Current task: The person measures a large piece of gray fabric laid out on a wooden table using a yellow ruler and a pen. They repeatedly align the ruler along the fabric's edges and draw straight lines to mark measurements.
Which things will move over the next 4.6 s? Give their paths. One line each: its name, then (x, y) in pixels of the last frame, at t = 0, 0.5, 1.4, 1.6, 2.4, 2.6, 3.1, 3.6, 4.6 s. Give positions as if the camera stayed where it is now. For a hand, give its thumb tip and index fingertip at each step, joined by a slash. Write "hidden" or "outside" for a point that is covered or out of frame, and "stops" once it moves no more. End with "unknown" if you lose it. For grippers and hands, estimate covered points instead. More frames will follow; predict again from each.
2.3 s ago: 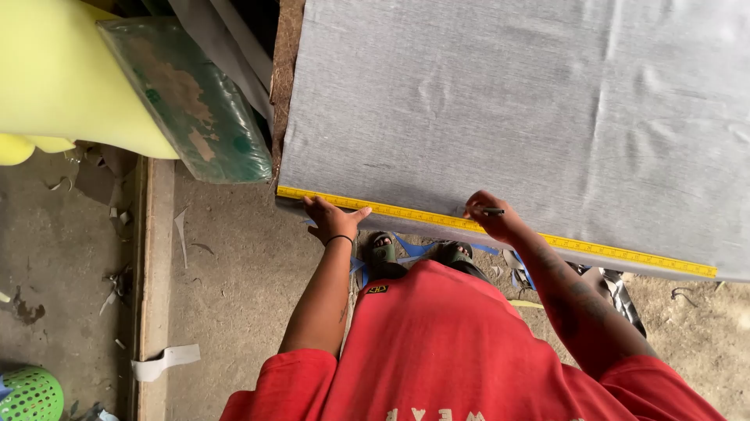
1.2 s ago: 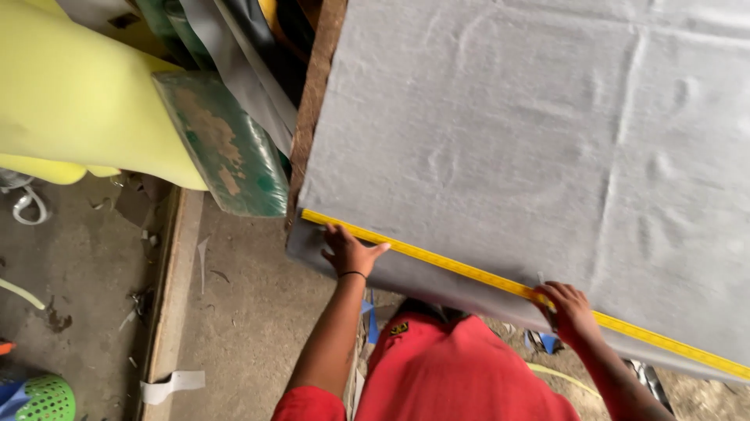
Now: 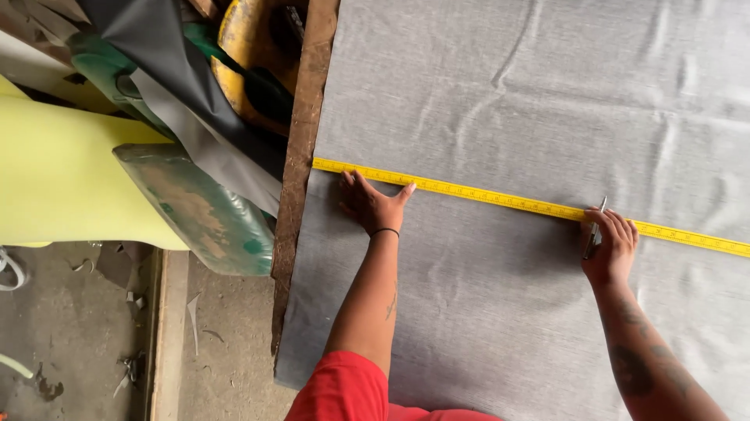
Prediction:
long yellow ruler: (553, 210) (562, 213) (551, 213) (554, 214) (556, 213) (559, 213) (597, 102) (573, 15) (603, 12)
black and silver pen: (595, 228) (590, 234) (538, 222) (539, 224) (536, 222) (561, 218) (590, 122) (592, 38) (595, 6)
left hand: (413, 184)/(351, 171) (412, 189)/(354, 172) (411, 189)/(351, 175) (412, 189)/(352, 176) (411, 189)/(352, 175) (413, 188)/(355, 173) (434, 79)/(390, 60) (431, 23)/outside (437, 17)/outside
right hand: (589, 222)/(586, 214) (570, 218)/(562, 211) (520, 221)/(515, 211) (522, 224)/(515, 217) (521, 223)/(511, 224) (545, 214)/(538, 200) (578, 124)/(578, 105) (574, 50)/(581, 24) (572, 12)/(565, 13)

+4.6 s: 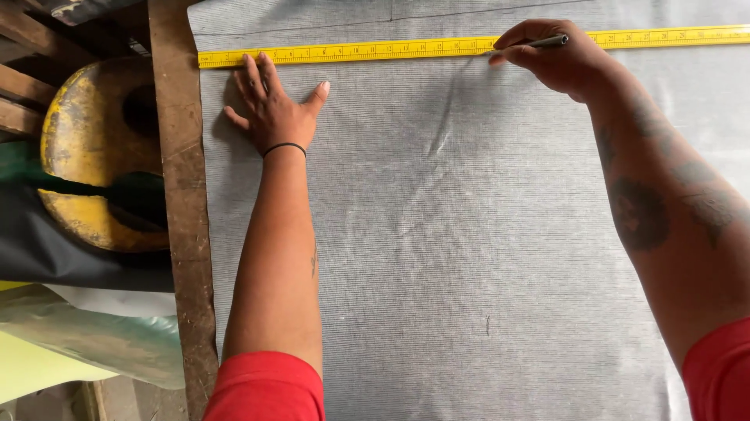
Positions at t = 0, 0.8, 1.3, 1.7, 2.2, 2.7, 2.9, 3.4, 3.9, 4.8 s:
long yellow ruler: (543, 43) (529, 46) (552, 50) (656, 289) outside outside outside outside outside outside
black and silver pen: (533, 44) (526, 42) (567, 57) (644, 298) outside outside outside outside outside outside
left hand: (326, 83)/(259, 55) (325, 85)/(257, 57) (324, 100)/(266, 71) (385, 282)/(342, 250) outside outside outside outside outside outside
right hand: (503, 56)/(494, 57) (505, 52)/(492, 57) (547, 63)/(544, 47) (626, 302)/(623, 277) outside outside outside outside outside outside

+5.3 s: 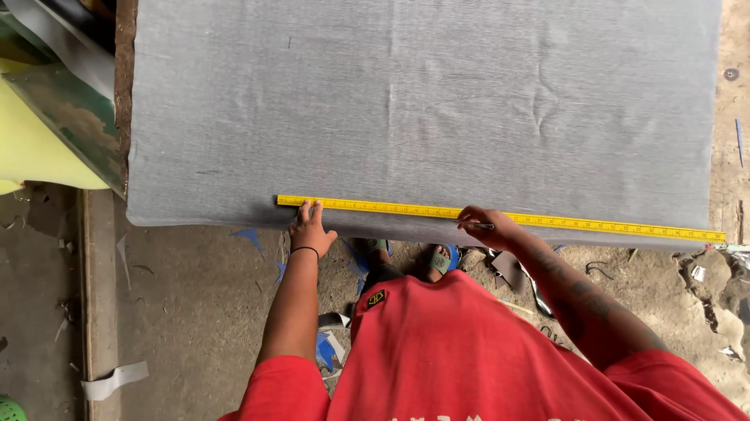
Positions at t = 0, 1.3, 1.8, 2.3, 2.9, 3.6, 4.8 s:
long yellow ruler: (498, 219) (492, 216) (491, 216) (508, 202) (509, 65) (500, 37) (502, 39)
black and silver pen: (477, 226) (471, 219) (469, 221) (504, 204) (505, 89) (503, 63) (483, 28)
left hand: (332, 232)/(318, 205) (328, 233)/(318, 204) (329, 232)/(318, 202) (336, 211)/(322, 184) (349, 73)/(331, 53) (351, 58)/(328, 36) (348, 61)/(329, 37)
right hand: (464, 227)/(459, 221) (460, 220)/(452, 217) (460, 225)/(452, 222) (494, 206)/(488, 198) (504, 96)/(497, 79) (501, 76)/(493, 53) (470, 31)/(465, 36)

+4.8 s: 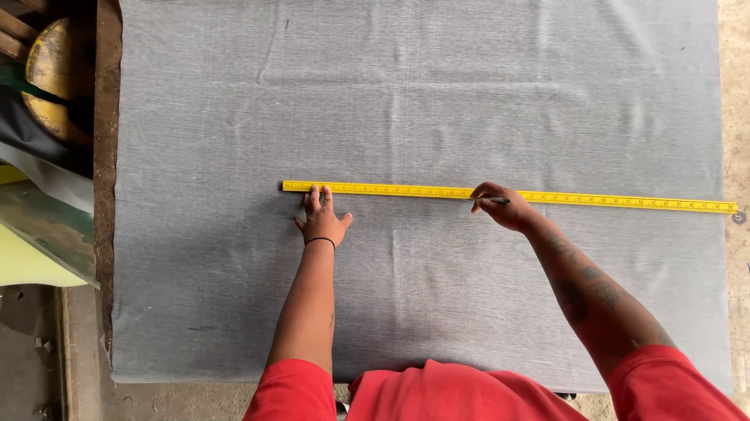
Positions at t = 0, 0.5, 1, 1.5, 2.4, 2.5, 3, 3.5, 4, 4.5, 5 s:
long yellow ruler: (509, 196) (506, 196) (504, 195) (503, 195) (504, 194) (506, 192) (514, 97) (492, 23) (487, 19) (507, 22) (506, 18)
black and silver pen: (491, 199) (488, 197) (486, 196) (486, 194) (503, 194) (503, 199) (504, 113) (500, 40) (493, 40) (520, 21) (498, 9)
left hand: (348, 216)/(326, 189) (348, 216)/(326, 189) (347, 217)/(326, 189) (347, 217)/(326, 188) (349, 216)/(326, 189) (350, 212)/(327, 185) (363, 123)/(338, 99) (364, 47)/(335, 24) stops
right hand: (479, 204)/(471, 199) (477, 203)/(469, 199) (476, 203)/(467, 199) (475, 201)/(467, 198) (490, 199)/(486, 181) (493, 204)/(489, 188) (486, 124)/(497, 104) (484, 56)/(495, 33) (480, 53)/(486, 30) (499, 5)/(491, 15) (483, 15)/(473, 16)

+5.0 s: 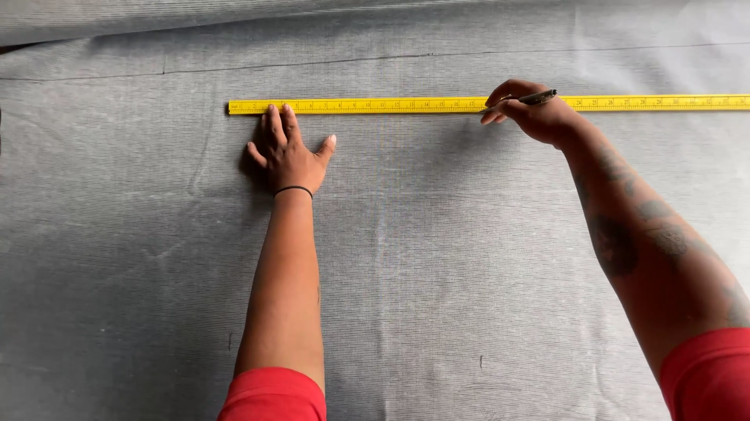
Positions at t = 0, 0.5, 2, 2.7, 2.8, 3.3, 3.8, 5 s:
long yellow ruler: (530, 104) (521, 104) outside outside outside outside outside outside
black and silver pen: (521, 101) (515, 102) outside outside outside outside outside outside
left hand: (329, 138)/(286, 106) (333, 135)/(284, 106) outside outside outside outside outside outside
right hand: (500, 109)/(484, 106) (501, 111)/(486, 120) outside outside outside outside outside outside

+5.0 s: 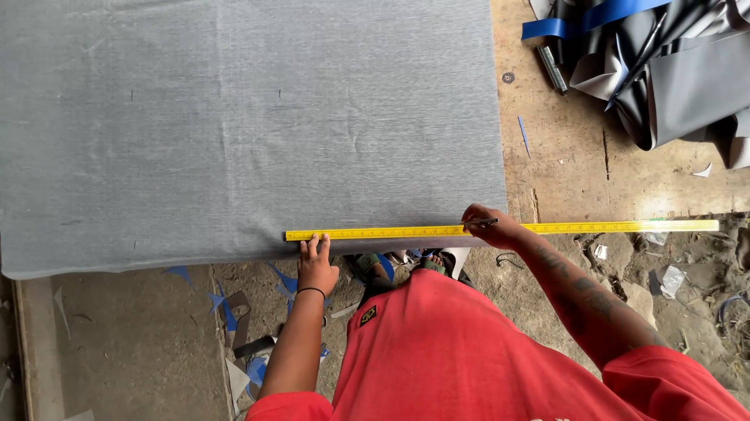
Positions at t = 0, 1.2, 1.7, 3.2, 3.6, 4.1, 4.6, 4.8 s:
long yellow ruler: (499, 229) (492, 231) (493, 231) (476, 99) (466, 70) (467, 70) (488, 73) (488, 74)
black and silver pen: (482, 222) (479, 215) (479, 215) (501, 106) (489, 71) (488, 71) (478, 73) (470, 67)
left hand: (331, 267)/(326, 236) (330, 268)/(325, 237) (330, 267)/(325, 236) (324, 125)/(319, 108) (328, 113)/(318, 91) stops
right hand: (470, 228)/(463, 222) (466, 222)/(461, 217) (465, 225)/(461, 220) (481, 107)/(484, 95) (475, 81)/(477, 66) (476, 83)/(477, 67) (460, 77)/(457, 77) (458, 72)/(452, 73)

